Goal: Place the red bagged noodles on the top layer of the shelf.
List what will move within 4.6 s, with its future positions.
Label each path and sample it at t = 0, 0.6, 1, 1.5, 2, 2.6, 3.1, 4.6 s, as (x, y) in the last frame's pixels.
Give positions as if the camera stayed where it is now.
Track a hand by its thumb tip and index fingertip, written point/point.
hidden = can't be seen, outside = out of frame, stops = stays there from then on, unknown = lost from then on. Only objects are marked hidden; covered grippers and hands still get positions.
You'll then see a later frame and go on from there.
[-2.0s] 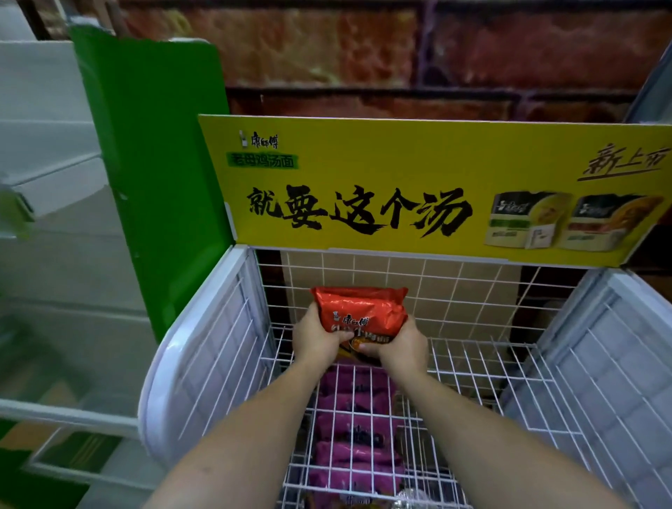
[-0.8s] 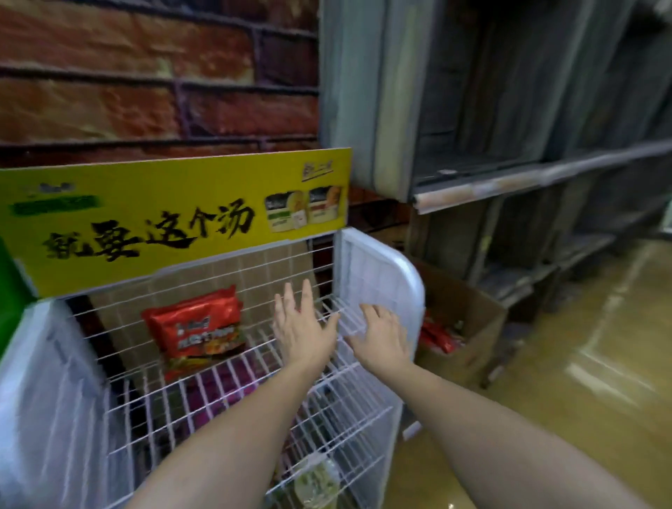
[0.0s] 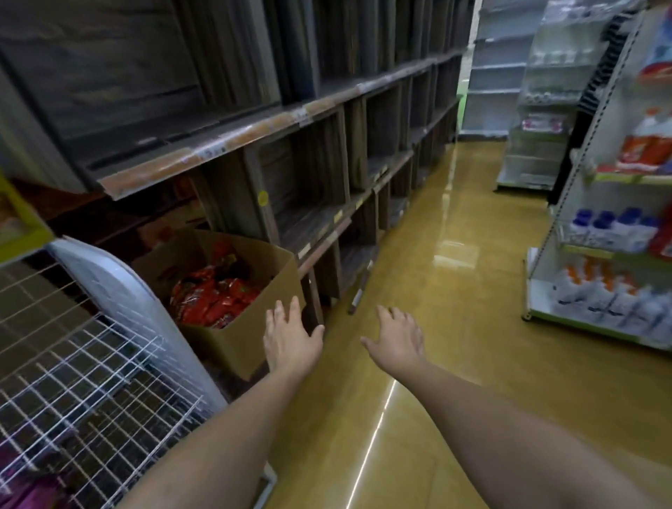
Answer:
red bagged noodles (second pair): hidden hidden (205, 280) (194, 284) (199, 260) (193, 270) (189, 283) (264, 261)
left hand: (320, 321)/(288, 292) (254, 257)/(231, 248) (202, 282)/(185, 291) (201, 280)/(192, 284) (182, 267)/(150, 273) (198, 276)/(175, 277) (195, 286)/(168, 290) (254, 247)/(252, 265)
right hand: (361, 333)/(377, 303) (278, 252)/(288, 233) (214, 276)/(221, 269) (200, 288)/(201, 294) (192, 247)/(186, 245) (219, 258)/(220, 262) (252, 294)/(244, 298) (270, 254)/(259, 256)

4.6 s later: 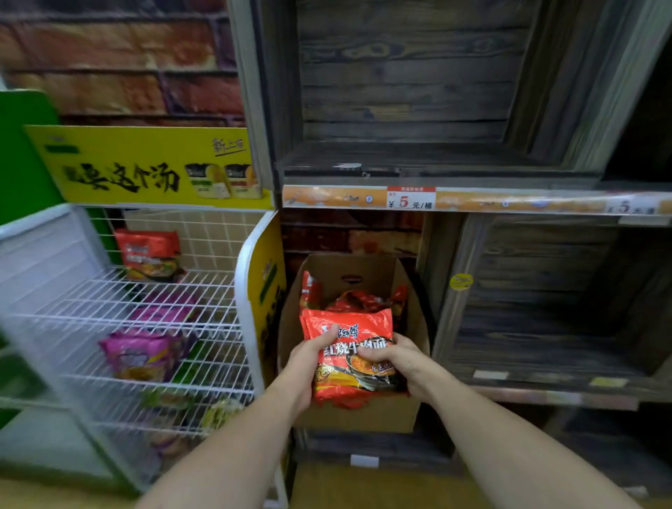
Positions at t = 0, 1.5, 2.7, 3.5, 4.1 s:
red bagged noodles (second pair): (350, 354) (66, 287) (143, 267) (149, 269) (149, 269)
left hand: (347, 331)/(345, 343) (44, 318)/(36, 288) (128, 291)/(126, 267) (114, 254)/(75, 220) (169, 308)/(168, 264)
right hand: (354, 355)/(364, 341) (57, 287)/(89, 274) (127, 271)/(159, 261) (122, 271)/(178, 249) (167, 316)/(218, 302)

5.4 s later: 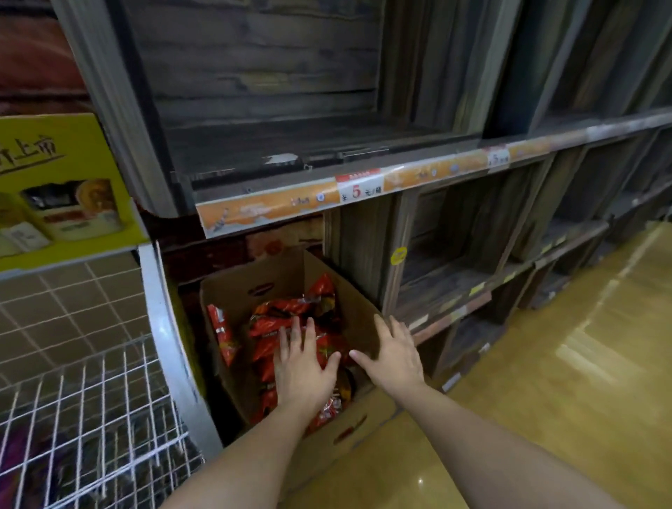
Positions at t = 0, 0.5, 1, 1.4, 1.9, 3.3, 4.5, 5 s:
red bagged noodles (third pair): hidden (311, 339) (311, 339) (306, 349) (313, 333) (268, 318) (377, 368) outside
left hand: (335, 344)/(305, 312) (307, 345)/(275, 324) (307, 354)/(272, 337) (306, 355)/(270, 336) (315, 344)/(278, 323) (271, 324)/(254, 327) (345, 369)/(349, 370) outside
right hand: (351, 346)/(379, 310) (312, 351)/(333, 324) (324, 352)/(330, 354) (314, 359)/(329, 351) (328, 315)/(328, 326) (336, 356)/(329, 339) (387, 364)/(386, 366) outside

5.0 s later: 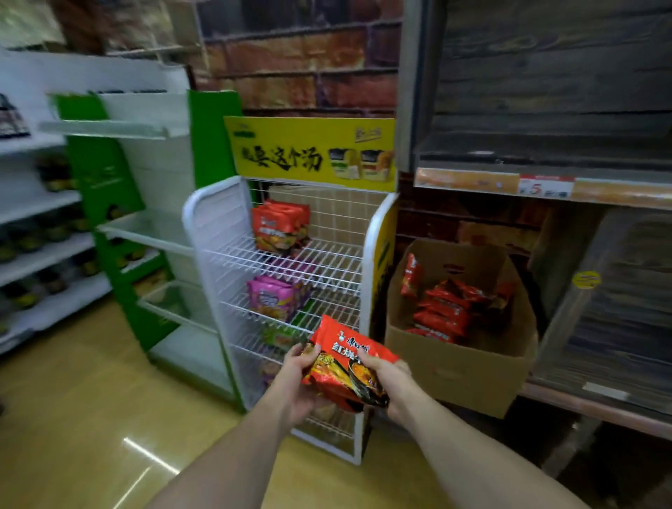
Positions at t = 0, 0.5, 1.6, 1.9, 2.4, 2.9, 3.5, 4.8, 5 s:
red bagged noodles (third pair): (349, 364) (223, 330) (262, 228) (267, 234) stops
left hand: (325, 348)/(319, 348) (217, 331)/(203, 328) (255, 236)/(249, 220) (259, 241)/(253, 227) (261, 245)/(253, 225) (252, 227)/(235, 204) (291, 252)/(297, 219) (473, 299)/(468, 272) (464, 297)/(454, 273)
right hand: (350, 354)/(369, 361) (217, 310)/(241, 315) (250, 239)/(283, 225) (257, 243)/(293, 233) (258, 248)/(296, 241) (254, 240)/(299, 228) (293, 269)/(335, 265) (487, 321)/(540, 316) (471, 317)/(512, 313)

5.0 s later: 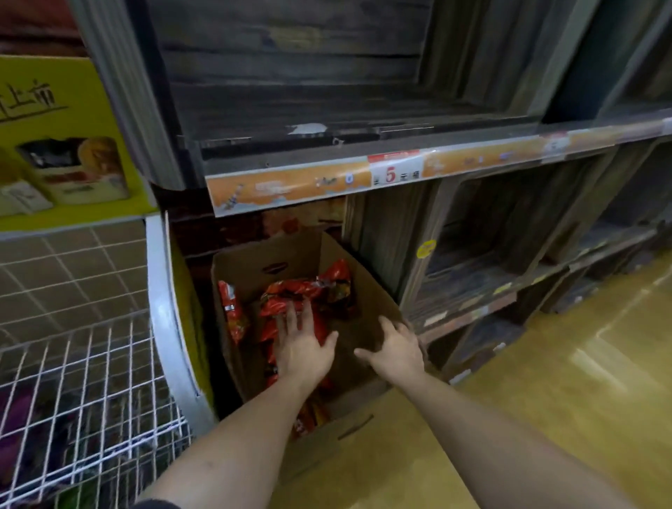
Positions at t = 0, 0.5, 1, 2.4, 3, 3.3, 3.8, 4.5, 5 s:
red bagged noodles (fourth pair): (304, 418) (313, 411) (315, 410) (351, 307) (325, 454) outside outside outside outside
left hand: (335, 328)/(303, 297) (321, 391)/(296, 393) (296, 394)/(286, 392) (344, 316)/(319, 302) (339, 475)/(304, 465) outside outside outside outside
right hand: (354, 348)/(384, 315) (312, 402)/(317, 397) (312, 404)/(310, 391) (359, 315)/(372, 295) (343, 440)/(345, 414) outside outside outside outside

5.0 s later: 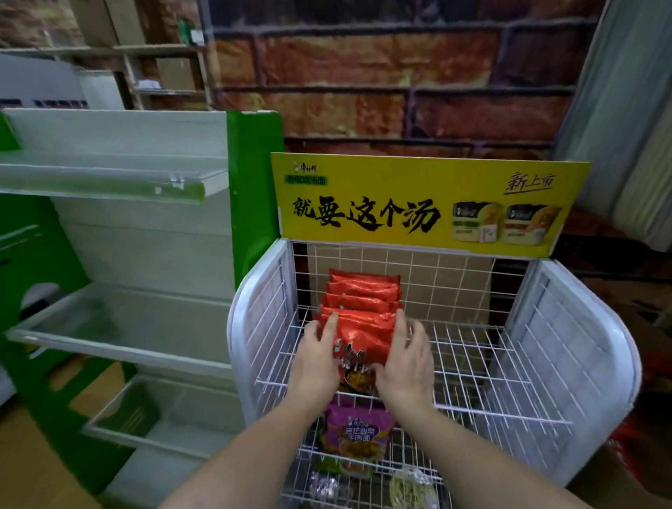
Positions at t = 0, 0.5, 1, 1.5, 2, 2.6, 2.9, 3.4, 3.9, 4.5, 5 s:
red bagged noodles (fifth bunch): (599, 417) (599, 417) (599, 417) (599, 417) (599, 417) (599, 417) (599, 417) (602, 415) (579, 407) (612, 362) outside
left hand: (336, 358)/(331, 306) (341, 363)/(341, 314) (380, 370)/(370, 319) outside/(623, 479) outside outside (645, 426)/(614, 373) (616, 421)/(577, 379) (596, 410)/(559, 380) outside/(613, 362) outside/(662, 358)
right hand: (375, 357)/(403, 307) (365, 370)/(363, 320) (392, 381)/(416, 336) outside outside outside outside (618, 426)/(611, 386) (603, 421)/(590, 389) (653, 376)/(642, 377) outside

